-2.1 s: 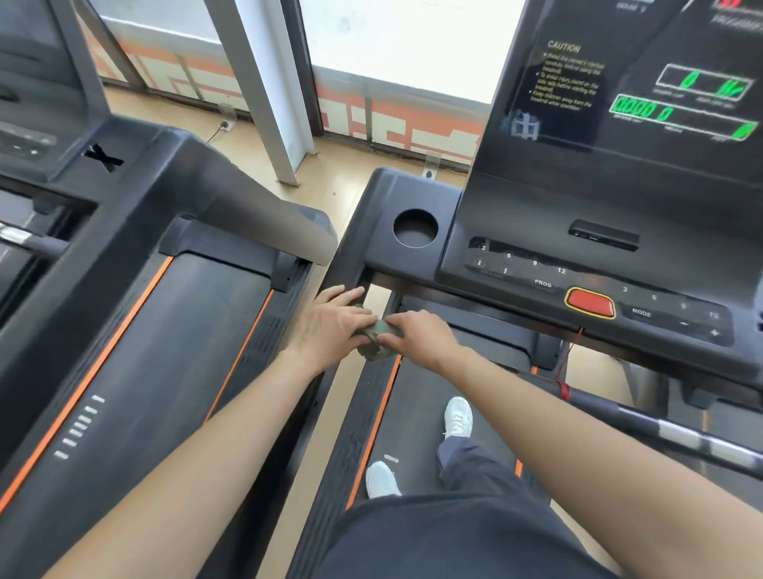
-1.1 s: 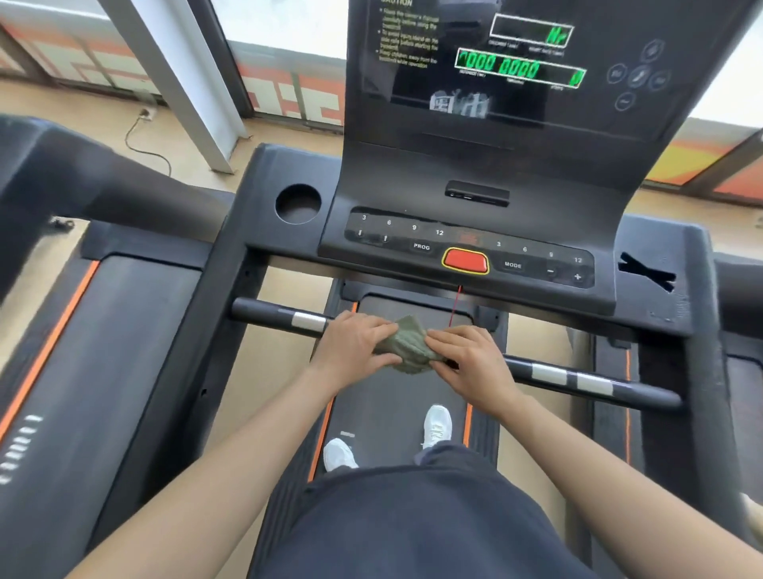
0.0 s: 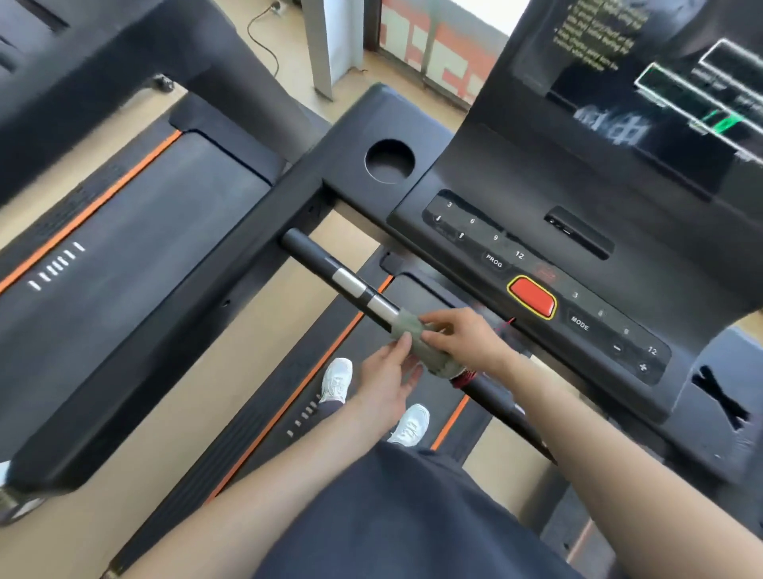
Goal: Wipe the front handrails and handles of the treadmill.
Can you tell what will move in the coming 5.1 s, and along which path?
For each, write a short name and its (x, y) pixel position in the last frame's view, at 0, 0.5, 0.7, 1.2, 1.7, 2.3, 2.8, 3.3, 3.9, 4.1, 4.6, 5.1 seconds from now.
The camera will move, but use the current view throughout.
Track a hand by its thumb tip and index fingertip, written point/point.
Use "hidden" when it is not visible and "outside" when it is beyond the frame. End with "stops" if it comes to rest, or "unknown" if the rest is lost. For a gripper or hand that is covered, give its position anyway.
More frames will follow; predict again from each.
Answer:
green cleaning cloth: (426, 344) (352, 289) (341, 276) (316, 258) (311, 255) (362, 293) (430, 350) (489, 383) (512, 413) stops
left hand: (410, 338)/(416, 338) (326, 269)/(328, 265) (313, 256)/(318, 255) (283, 244)/(294, 252) (291, 237)/(305, 245) (353, 287)/(363, 297) (435, 375)/(443, 383) (479, 377)/(468, 379) (504, 399)/(513, 384) (497, 405)/(494, 388) (502, 399)/(494, 388) (510, 405)/(489, 383)
right hand: (423, 335)/(417, 322) (342, 277)/(336, 264) (320, 257)/(315, 247) (302, 228)/(302, 228) (306, 246)/(302, 237) (381, 310)/(373, 286) (455, 378)/(443, 370) (505, 423)/(512, 410) (495, 438)/(501, 433) (494, 427)/(487, 426) (490, 405)/(489, 396) (500, 411)/(499, 403)

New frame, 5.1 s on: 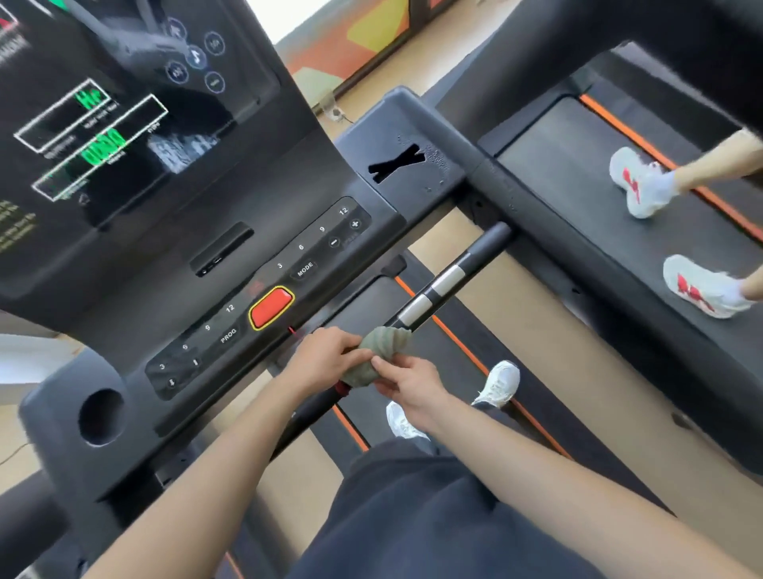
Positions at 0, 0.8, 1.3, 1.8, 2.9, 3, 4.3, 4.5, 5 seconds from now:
green cleaning cloth: (377, 352) (472, 273) (488, 254) (458, 281) (375, 360) (387, 345) (562, 229) (564, 233) (506, 213)
left hand: (369, 349)/(347, 363) (470, 253)/(468, 257) (500, 213)/(494, 218) (454, 285)/(447, 287) (352, 376)/(332, 393) (370, 353)/(360, 369) (538, 238)/(552, 218) (550, 242)/(558, 213) (495, 216)/(517, 176)
right hand: (373, 360)/(371, 354) (485, 261)/(483, 256) (503, 248)/(505, 244) (446, 296)/(454, 276) (381, 362)/(376, 364) (397, 345)/(393, 348) (579, 241)/(595, 209) (575, 232)/(585, 202) (520, 226)/(529, 178)

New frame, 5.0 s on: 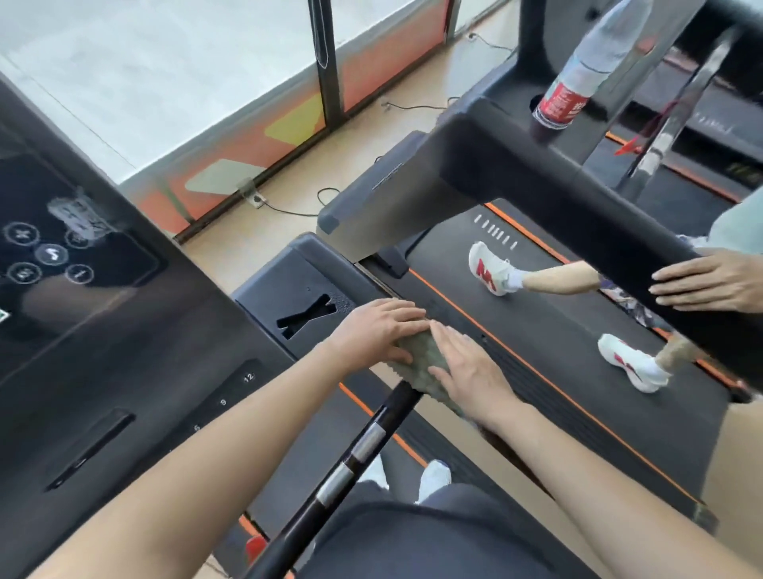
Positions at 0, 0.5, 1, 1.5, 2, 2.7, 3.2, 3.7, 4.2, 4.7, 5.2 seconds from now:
green cleaning cloth: (421, 359) (366, 305) (313, 293) (322, 274) (314, 298) (310, 295) (287, 274) (306, 316) (319, 332) (290, 280) (295, 261)
left hand: (411, 363)/(427, 322) (356, 303)/(360, 270) (305, 310)/(299, 284) (337, 292)/(317, 250) (331, 331)/(302, 290) (308, 320)/(288, 288) (280, 388)/(251, 353) stops
right hand: (435, 372)/(438, 324) (368, 312)/(373, 274) (345, 316)/(333, 282) (344, 301)/(343, 261) (344, 331)/(337, 294) (320, 331)/(308, 299) (266, 308)/(251, 272) (312, 363)/(289, 336) (305, 381)/(286, 351) (252, 320)/(239, 292) (270, 289)/(252, 266)

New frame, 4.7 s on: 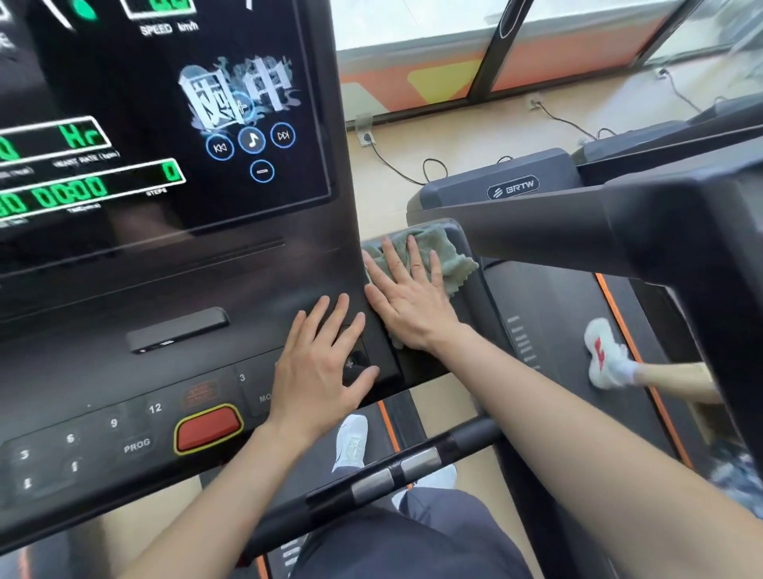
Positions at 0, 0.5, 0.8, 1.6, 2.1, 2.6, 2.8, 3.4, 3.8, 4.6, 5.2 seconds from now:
green cleaning cloth: (423, 265) (434, 246) (457, 280) (471, 321) (436, 250) (465, 292) (471, 316) (494, 370) (530, 441) outside outside
left hand: (371, 366)/(355, 315) (372, 364)/(356, 316) (372, 366)/(356, 317) (371, 365)/(355, 316) (372, 365)/(358, 316) (371, 363)/(355, 318) (410, 340)/(404, 308) (491, 368)/(521, 344) (513, 439)/(550, 415) outside outside
right hand: (370, 286)/(367, 250) (397, 263)/(389, 229) (445, 305)/(442, 268) (455, 337)/(447, 301) (426, 236)/(426, 210) (450, 305)/(453, 266) (457, 338)/(465, 288) (485, 389)/(526, 349) (519, 461)/(563, 426) outside outside

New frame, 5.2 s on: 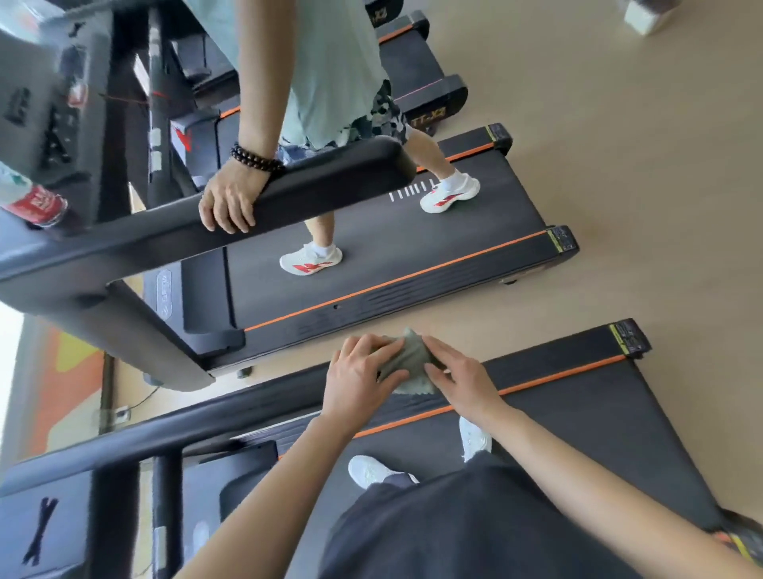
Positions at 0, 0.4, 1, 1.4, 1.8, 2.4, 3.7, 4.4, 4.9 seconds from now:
green cleaning cloth: (410, 362) (432, 363) (401, 359) (331, 377) (245, 409) (164, 435) (376, 372) (290, 408) (220, 435)
left hand: (404, 368)/(399, 342) (432, 366)/(436, 337) (399, 387)/(385, 346) (326, 397)/(312, 373) (232, 415)/(224, 398) (145, 442)/(146, 425) (415, 403)/(373, 381) (319, 411)/(264, 423) (240, 436)/(215, 448)
right hand: (427, 364)/(421, 335) (440, 381)/(433, 365) (414, 373)/(406, 337) (360, 399)/(341, 365) (249, 406)/(242, 379) (175, 437)/(166, 408) (428, 375)/(399, 349) (309, 401)/(268, 405) (226, 437)/(191, 449)

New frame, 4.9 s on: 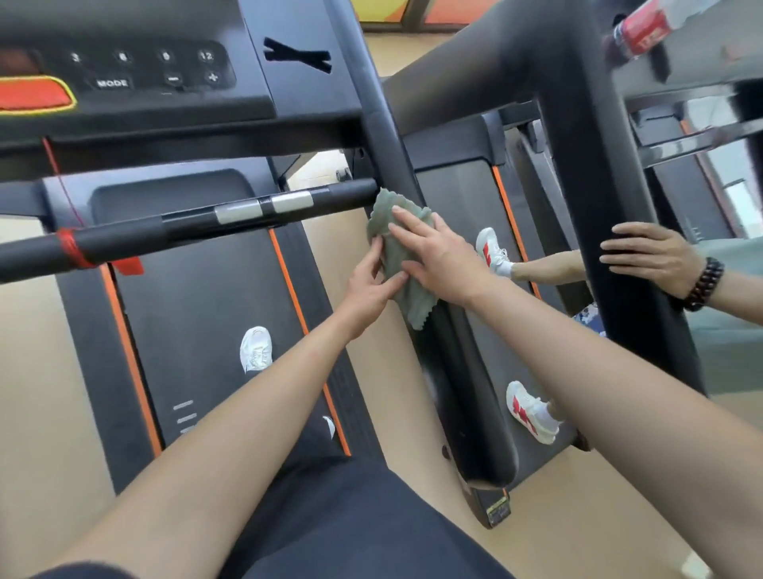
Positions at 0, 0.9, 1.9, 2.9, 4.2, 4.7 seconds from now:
green cleaning cloth: (403, 253) (447, 378) (496, 445) (499, 446) (400, 168) (387, 128)
left hand: (403, 277)/(379, 240) (443, 403)/(433, 355) (500, 461)/(505, 419) (499, 421)/(486, 409) (414, 139)/(398, 145) (396, 101)/(381, 110)
right hand: (406, 264)/(391, 223) (454, 410)/(454, 356) (492, 488)/(513, 452) (509, 435)/(496, 424) (398, 147)/(390, 154) (391, 122)/(384, 127)

